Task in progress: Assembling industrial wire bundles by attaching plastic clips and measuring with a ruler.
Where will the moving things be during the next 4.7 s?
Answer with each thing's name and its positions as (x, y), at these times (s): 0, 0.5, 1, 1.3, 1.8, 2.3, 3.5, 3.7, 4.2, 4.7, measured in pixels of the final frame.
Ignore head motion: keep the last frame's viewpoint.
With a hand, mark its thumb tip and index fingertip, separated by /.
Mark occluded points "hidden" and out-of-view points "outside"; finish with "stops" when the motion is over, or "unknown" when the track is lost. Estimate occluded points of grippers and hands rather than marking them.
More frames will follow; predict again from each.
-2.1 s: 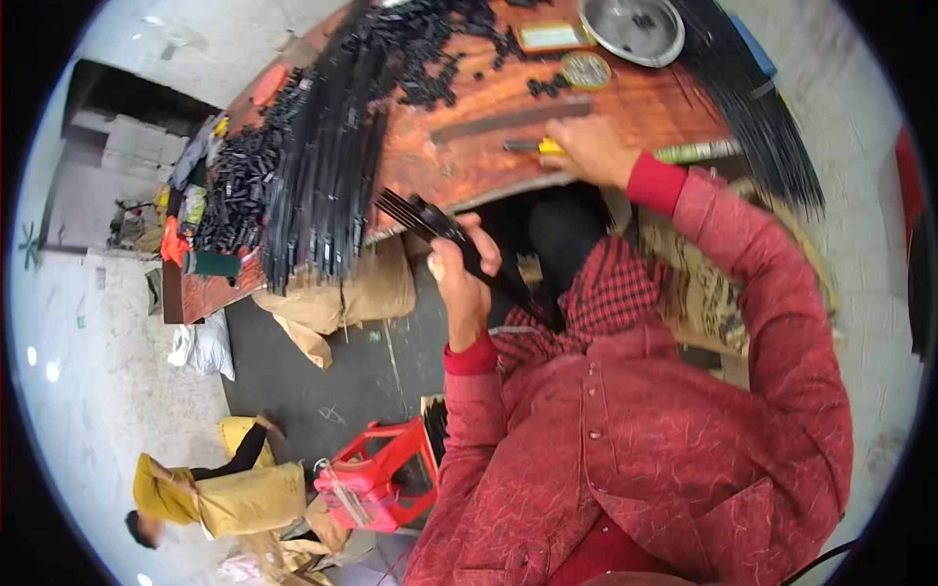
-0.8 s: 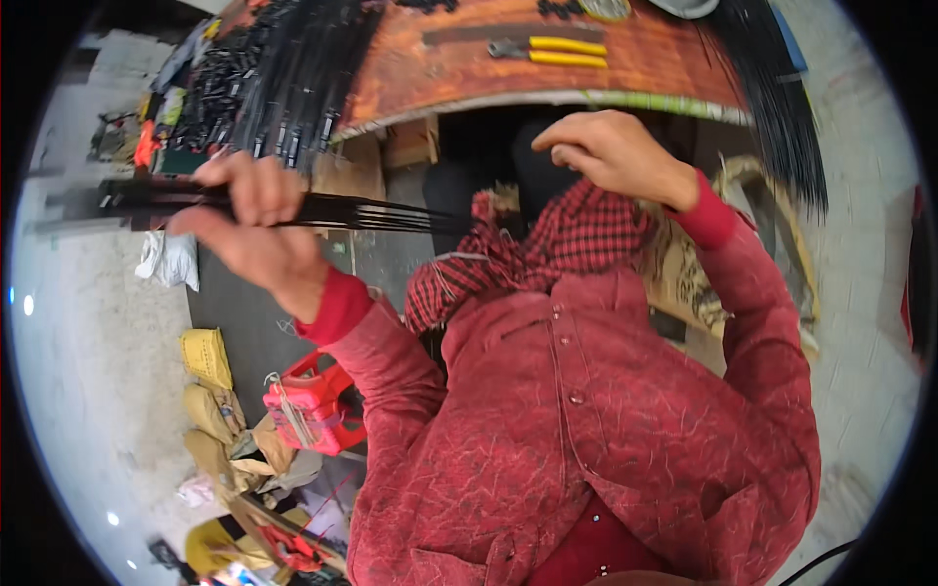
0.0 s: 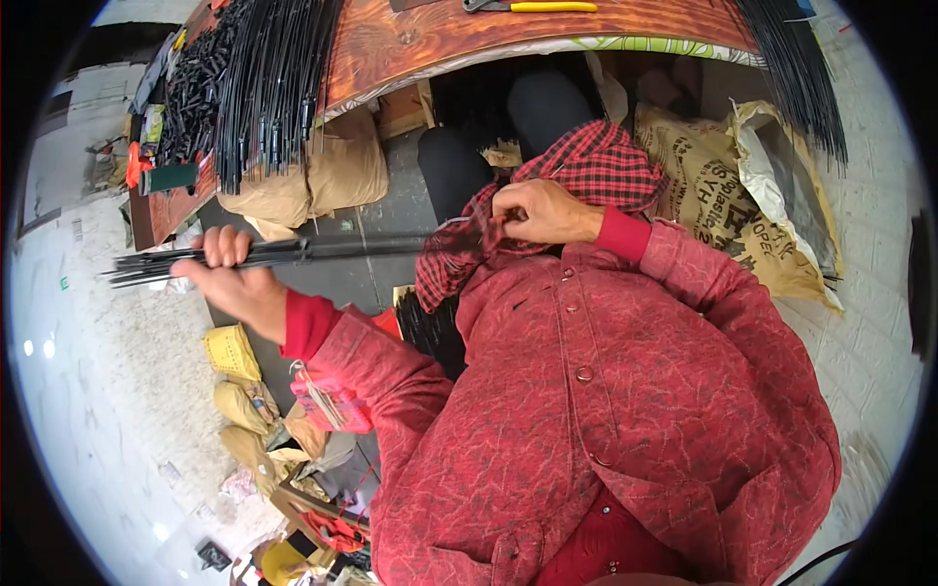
bundle of black umbrella ribs: (300, 251) (315, 251) (325, 231) (427, 188) (585, 125) (524, 170) (481, 143) (475, 140) (463, 146) (472, 157)
left hand: (169, 268)/(196, 244) (184, 279)/(212, 251) (198, 296)/(218, 267) (275, 242)/(296, 223) (536, 174)/(552, 163) (517, 200)/(534, 190) (438, 96)/(394, 70) (428, 97)/(384, 68) (417, 114)/(383, 81) (418, 121)/(372, 87)
right hand: (505, 234)/(509, 222) (516, 219)/(500, 214) (520, 242)/(507, 225) (504, 181)/(474, 124) (608, 36)/(579, 65) (475, 103)/(488, 134) (460, 96)/(434, 70) (459, 60)/(429, 60) (430, 23)/(411, 61) (432, 119)/(433, 102)

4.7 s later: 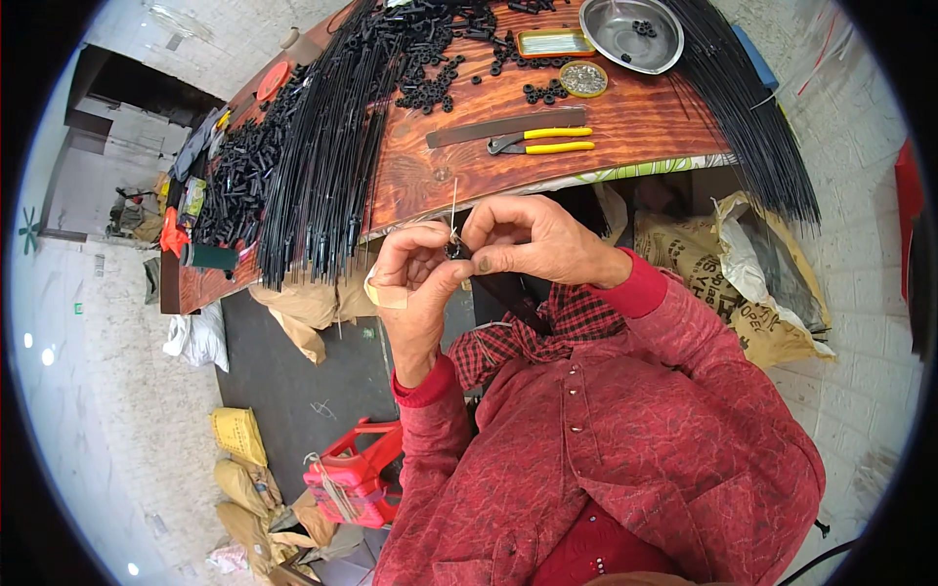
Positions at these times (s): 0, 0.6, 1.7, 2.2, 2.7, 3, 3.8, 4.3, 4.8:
bundle of black umbrella ribs: (506, 293) (503, 296) (505, 302) (507, 297) (501, 294) (506, 296) (503, 296) (499, 285) (499, 265)
left hand: (465, 265)/(432, 235) (481, 285)/(444, 244) (465, 288)/(438, 265) (460, 265)/(431, 249) (451, 257)/(421, 244) (459, 257)/(422, 239) (448, 246)/(431, 236) (448, 239)/(430, 238) (458, 230)/(438, 223)
right hand: (477, 264)/(476, 249) (477, 282)/(477, 262) (478, 277)/(467, 261) (474, 268)/(465, 251) (468, 252)/(466, 249) (465, 276)/(466, 250) (468, 259)/(467, 251) (464, 249)/(473, 243) (473, 232)/(479, 230)

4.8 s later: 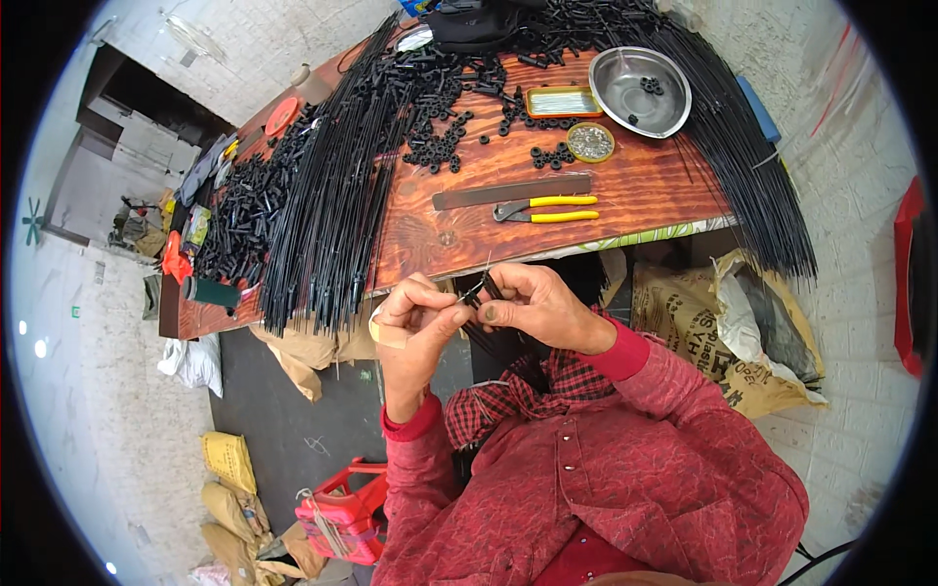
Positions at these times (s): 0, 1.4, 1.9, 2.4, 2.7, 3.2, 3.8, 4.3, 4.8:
bundle of black umbrella ribs: (504, 344) (577, 316) (595, 306) (571, 281) (538, 309) (523, 323) stops
black plastic hub cap: (633, 119) (633, 119) (638, 123) (540, 186) (504, 231) (487, 247) (493, 252) (491, 258) (490, 260)
left hand: (466, 309)/(447, 302) (632, 117)/(636, 106) (636, 130)/(636, 122) (529, 179)/(540, 175) (488, 221)/(507, 216) (470, 239)/(485, 230) (485, 240)/(487, 244) (484, 245)/(484, 248) (481, 244)/(484, 252)
right hand: (480, 312)/(486, 308) (554, 299)/(559, 298) (572, 287)/(572, 285) (554, 251)/(537, 234) (525, 273)/(510, 249) (503, 282)/(497, 271) (506, 283)/(501, 273) (507, 286)/(503, 282) (507, 290)/(503, 284)

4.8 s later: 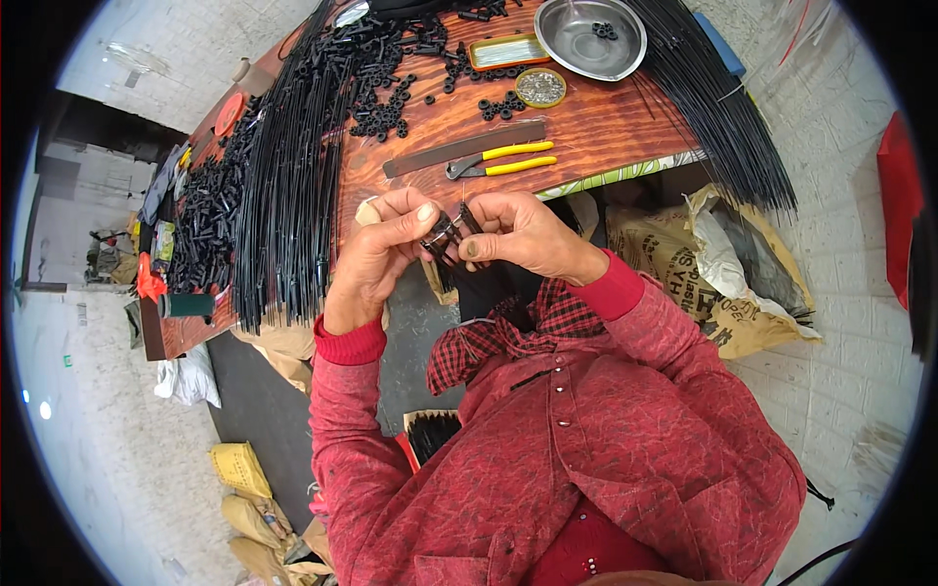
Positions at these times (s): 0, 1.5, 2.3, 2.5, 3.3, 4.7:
black plastic hub cap: (438, 221) (435, 218) (437, 218) (430, 220) (440, 219) (425, 235)
left hand: (427, 207)/(431, 214) (436, 240)/(427, 207) (440, 242)/(428, 205) (432, 242)/(420, 204) (442, 243)/(435, 204) (430, 256)/(424, 215)
right hand: (461, 250)/(458, 245) (460, 239)/(453, 233) (461, 239)/(457, 236) (456, 242)/(451, 239) (461, 243)/(458, 240) (444, 238)/(445, 246)

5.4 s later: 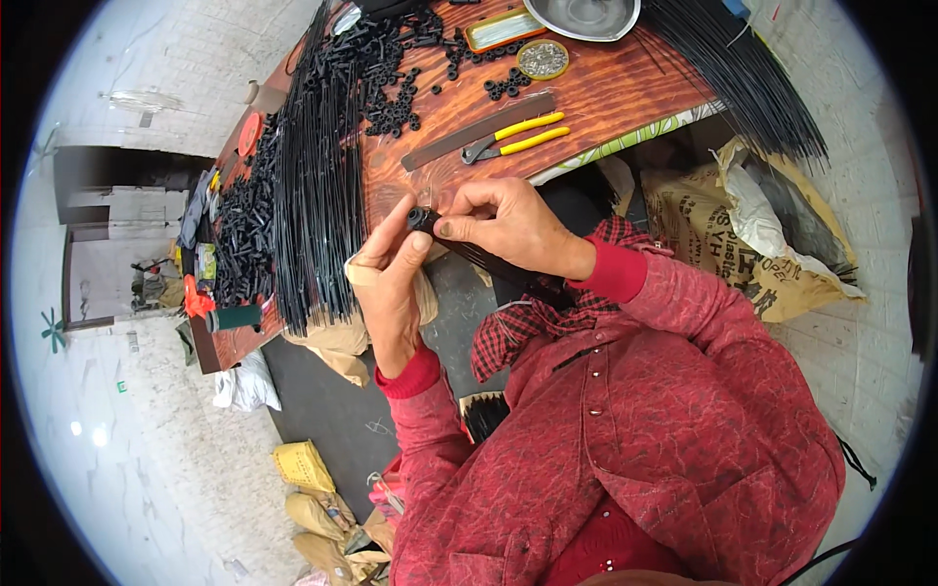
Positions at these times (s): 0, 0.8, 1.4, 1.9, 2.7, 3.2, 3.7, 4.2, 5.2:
bundle of black umbrella ribs: (501, 268) (497, 279) (489, 254) (490, 251) (494, 252) (505, 260) (504, 255) (508, 254) (476, 253)
black plastic hub cap: (421, 220) (411, 240) (422, 203) (428, 204) (436, 198) (461, 209) (452, 191) (460, 188) (423, 193)
left hand: (427, 234)/(408, 200) (420, 250)/(408, 213) (435, 207)/(396, 186) (439, 226)/(415, 188) (447, 219)/(429, 192) (472, 232)/(457, 169) (478, 205)/(459, 171) (483, 196)/(462, 170) (432, 199)/(441, 160)
right hand: (442, 230)/(451, 231) (430, 253)/(451, 252) (455, 242)/(441, 209) (466, 233)/(435, 237) (467, 223)/(433, 204) (491, 209)/(492, 262) (493, 169)/(473, 152) (495, 186)/(497, 165) (518, 146)/(536, 169)

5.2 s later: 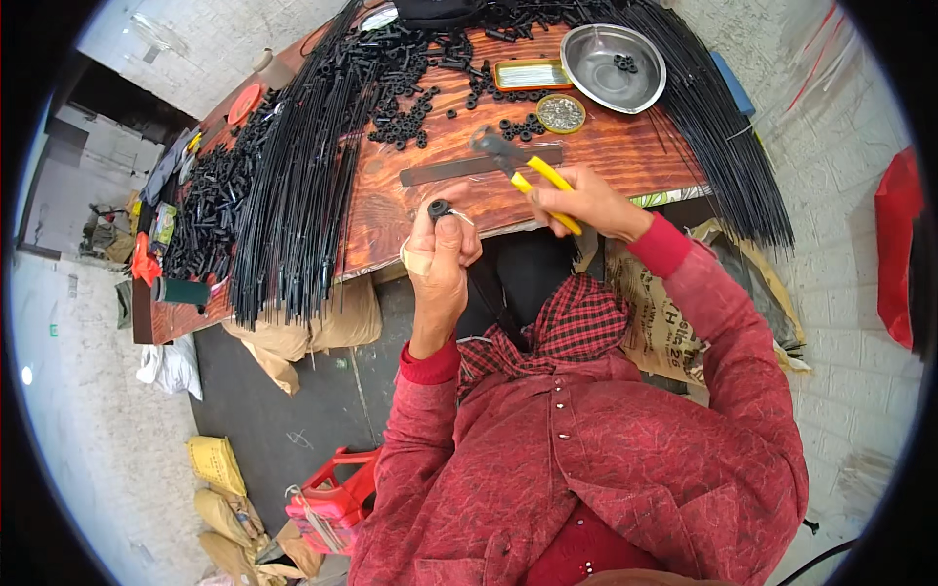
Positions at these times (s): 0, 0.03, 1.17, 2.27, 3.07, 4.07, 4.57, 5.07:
bundle of black umbrella ribs: (478, 281) (481, 282) (506, 300) (510, 303) (505, 306) (487, 270) (488, 268) (495, 275)
yellow-handled pliers: (528, 173) (534, 174) (575, 256) (570, 250) (564, 251) (552, 110) (554, 106) (512, 207)
black plastic hub cap: (440, 209) (442, 209) (480, 227) (485, 225) (479, 229) (438, 213) (441, 209) (466, 202)
left hand: (451, 218)/(464, 182) (453, 214)/(464, 179) (489, 237)/(505, 205) (494, 235)/(511, 198) (479, 245)/(513, 207) (434, 225)/(468, 191) (439, 219)/(470, 189) (490, 212)/(491, 201)
right hand: (532, 189)/(540, 215) (535, 197)/(543, 221) (593, 242)/(602, 269) (592, 298)/(582, 277) (571, 269)/(572, 293) (569, 119)/(573, 112) (566, 118)/(572, 113) (521, 205)/(523, 184)

